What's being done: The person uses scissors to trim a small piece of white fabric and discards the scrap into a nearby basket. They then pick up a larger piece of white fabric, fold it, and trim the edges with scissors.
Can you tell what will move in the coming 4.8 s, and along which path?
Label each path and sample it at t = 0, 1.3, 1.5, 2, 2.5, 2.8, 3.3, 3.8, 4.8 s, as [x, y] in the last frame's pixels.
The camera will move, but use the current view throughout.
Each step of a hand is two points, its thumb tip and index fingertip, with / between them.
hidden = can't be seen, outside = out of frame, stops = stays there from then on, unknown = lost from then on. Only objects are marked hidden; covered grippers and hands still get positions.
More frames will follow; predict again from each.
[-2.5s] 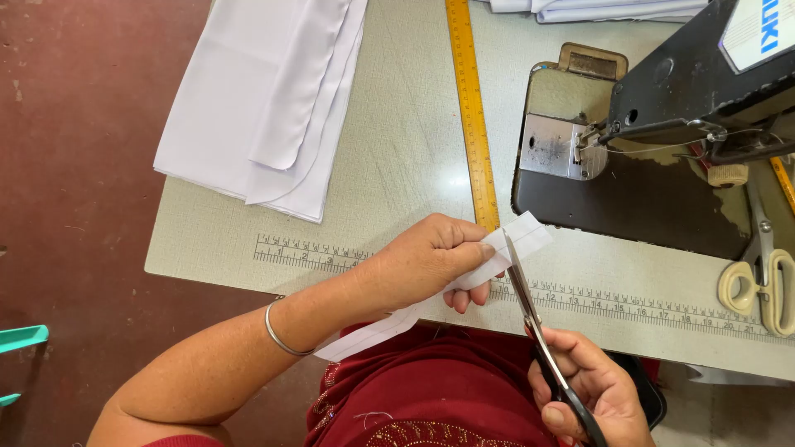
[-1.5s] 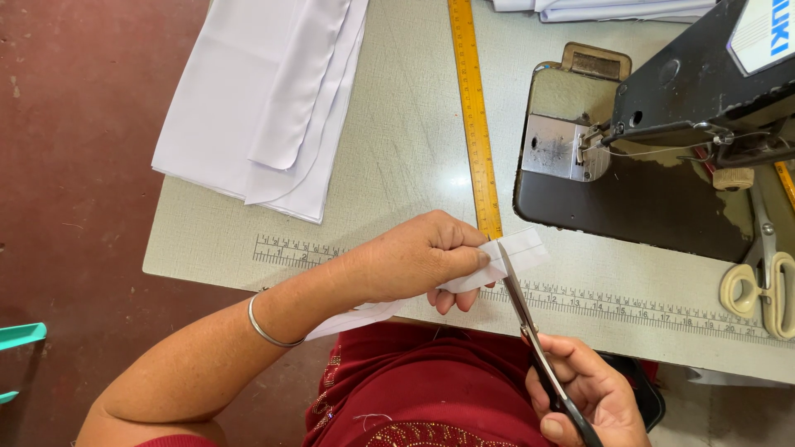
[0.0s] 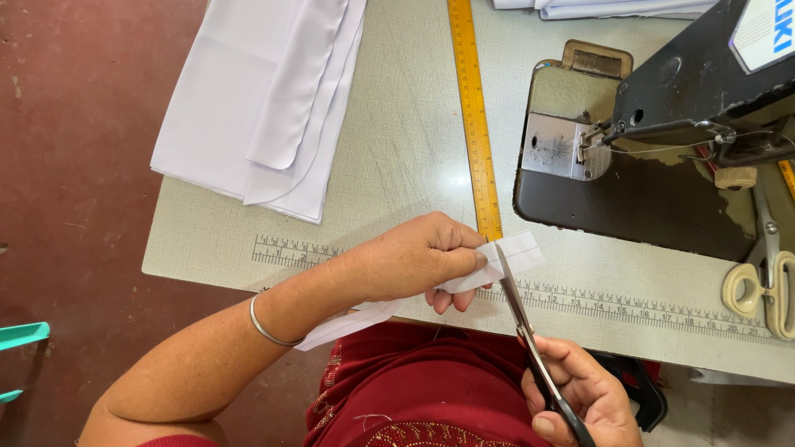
left hand: [477, 264]/[471, 293] [486, 263]/[486, 293] [482, 264]/[487, 291] [482, 263]/[482, 292] [481, 268]/[487, 296] [481, 271]/[484, 296] [479, 272]/[487, 297] [482, 274]/[476, 300] [477, 276]/[481, 303]

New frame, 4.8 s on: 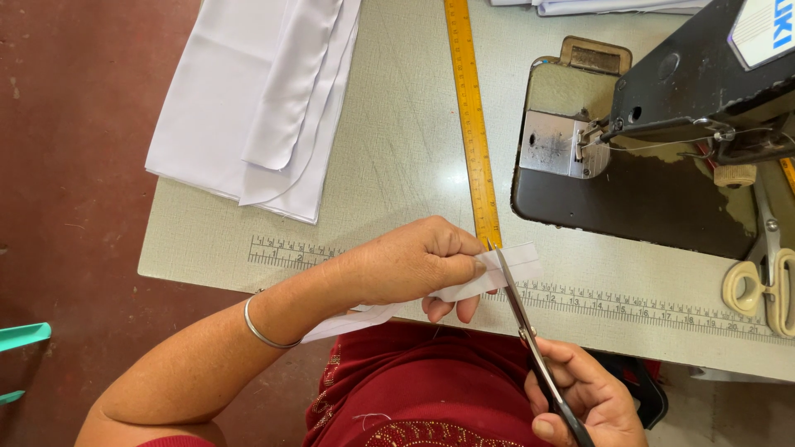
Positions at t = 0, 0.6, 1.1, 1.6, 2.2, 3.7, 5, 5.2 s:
black-handled scissors: [529, 341] [532, 346] [530, 353] [527, 360] [524, 368] [646, 262] [641, 250] [641, 250]
narrow white fabric strip: [390, 308] [389, 307] [366, 302] [368, 301] [442, 315] [455, 266] [464, 274] [462, 277]
small white fabric offcut: [522, 262] [521, 276] [507, 294] [493, 310] [485, 307] [390, 335] stops
left hand: [474, 277]/[478, 304] [472, 282]/[468, 311] [452, 299]/[438, 316] [421, 305]/[408, 314] [413, 314]/[398, 325] [463, 200]/[476, 184] [412, 234]/[448, 230] [420, 230]/[446, 230]
right hand: [535, 424]/[533, 339] [538, 429]/[533, 347] [544, 436]/[536, 357] [540, 444]/[533, 362] [536, 442]/[529, 365] [650, 317]/[653, 277] [487, 281]/[463, 272] [481, 282]/[464, 271]

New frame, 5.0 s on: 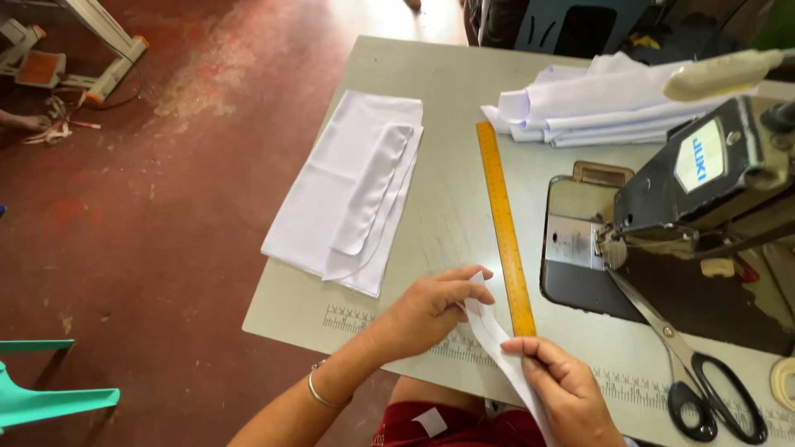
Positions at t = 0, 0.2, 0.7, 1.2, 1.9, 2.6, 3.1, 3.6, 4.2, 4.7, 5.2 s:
narrow white fabric strip: [503, 350] [502, 353] [515, 373] [507, 344] [548, 383] outside outside outside outside outside outside
left hand: [456, 309]/[487, 306] [463, 306]/[485, 308] [479, 297]/[478, 294] [452, 281]/[465, 293] [526, 314]/[526, 311] [703, 446]/outside outside outside [700, 444]/outside [703, 441]/outside [681, 436]/[686, 439]
right hand: [526, 361]/[503, 351] [521, 361]/[505, 350] [515, 371]/[500, 381] [535, 373]/[522, 346] [559, 413]/[551, 385] outside outside outside outside outside outside

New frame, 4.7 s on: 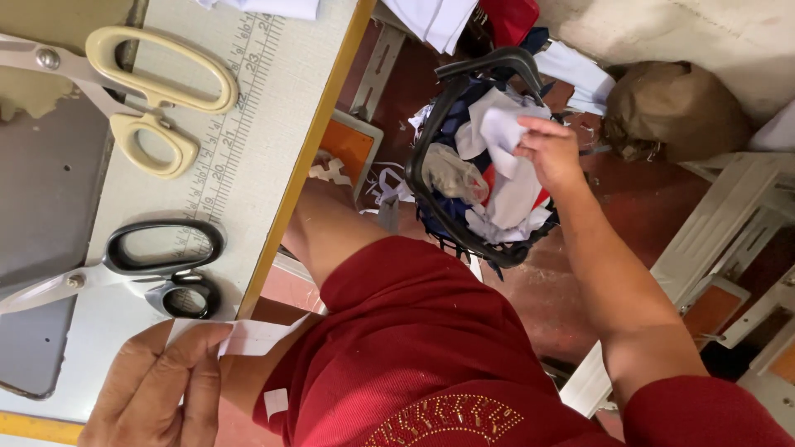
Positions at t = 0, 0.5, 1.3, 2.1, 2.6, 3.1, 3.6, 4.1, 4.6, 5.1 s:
narrow white fabric strip: [248, 338] [237, 355] [217, 404] outside outside outside outside outside outside [265, 442]
angular white fabric piece: [515, 196] [515, 196] [517, 186] outside outside outside outside outside [488, 237] [491, 235]
crumpled white fabric scrap: [507, 134] [472, 143] stops
left hand: [207, 342]/[224, 328] [204, 358]/[210, 351] [173, 410]/[186, 408] outside outside outside outside outside [308, 424]/[309, 412] [310, 407]/[308, 395]
right hand: [522, 141]/[519, 121] [525, 216]/[515, 211] [505, 233]/[504, 222] outside outside outside [34, 437]/[1, 430] [353, 393]/[345, 394] [503, 266]/[505, 260] [518, 156]/[500, 138]

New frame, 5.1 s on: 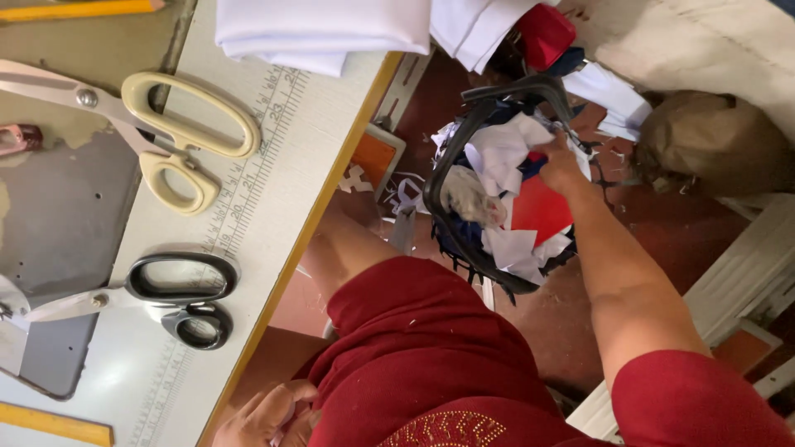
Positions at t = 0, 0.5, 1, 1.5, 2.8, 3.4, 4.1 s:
narrow white fabric strip: [272, 442] [273, 430] [275, 419] hidden [274, 364] [261, 365] [261, 365]
red fabric piece: [539, 209] [539, 209] [539, 209] [543, 191] [499, 237] stops
small white fabric scrap: hidden hidden hidden hidden hidden [583, 167] [487, 234]
left hand: [318, 409]/[317, 397] [315, 404]/[319, 385] [317, 393]/[319, 378] [329, 390]/[332, 372] [383, 349]/[384, 338] [364, 354]/[365, 340] [365, 356]/[367, 343]
right hand: [547, 168]/[529, 148] [560, 153]/[553, 144] [442, 190]/[442, 170] [567, 218]/[582, 192] [537, 206]/[543, 177] [610, 180]/[610, 167] [461, 268]/[450, 259]

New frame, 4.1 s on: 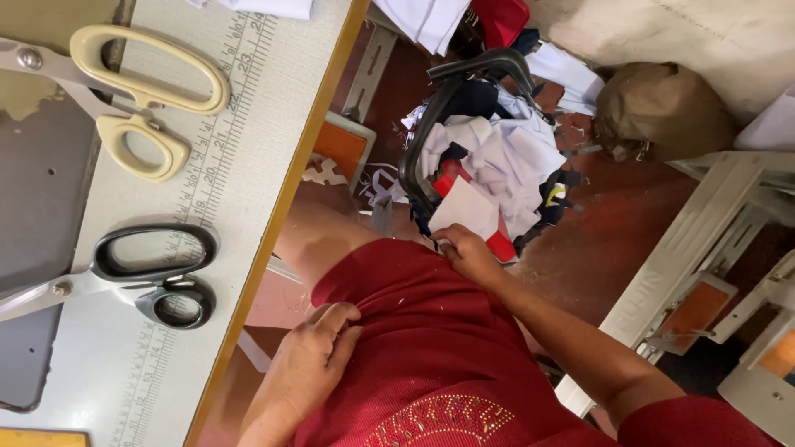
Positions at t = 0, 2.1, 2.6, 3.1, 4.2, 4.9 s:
long white fabric piece: hidden [446, 115] [569, 54] [460, 292] [369, 310] [361, 320]
small white fabric scrap: hidden hidden hidden hidden [515, 162] [535, 159]
left hand: [358, 329]/[358, 317] [335, 286]/[310, 226] [415, 246]/[401, 179] outside [354, 370]/[361, 358] [347, 375]/[353, 364]
right hand: [443, 244]/[431, 236] outside unknown

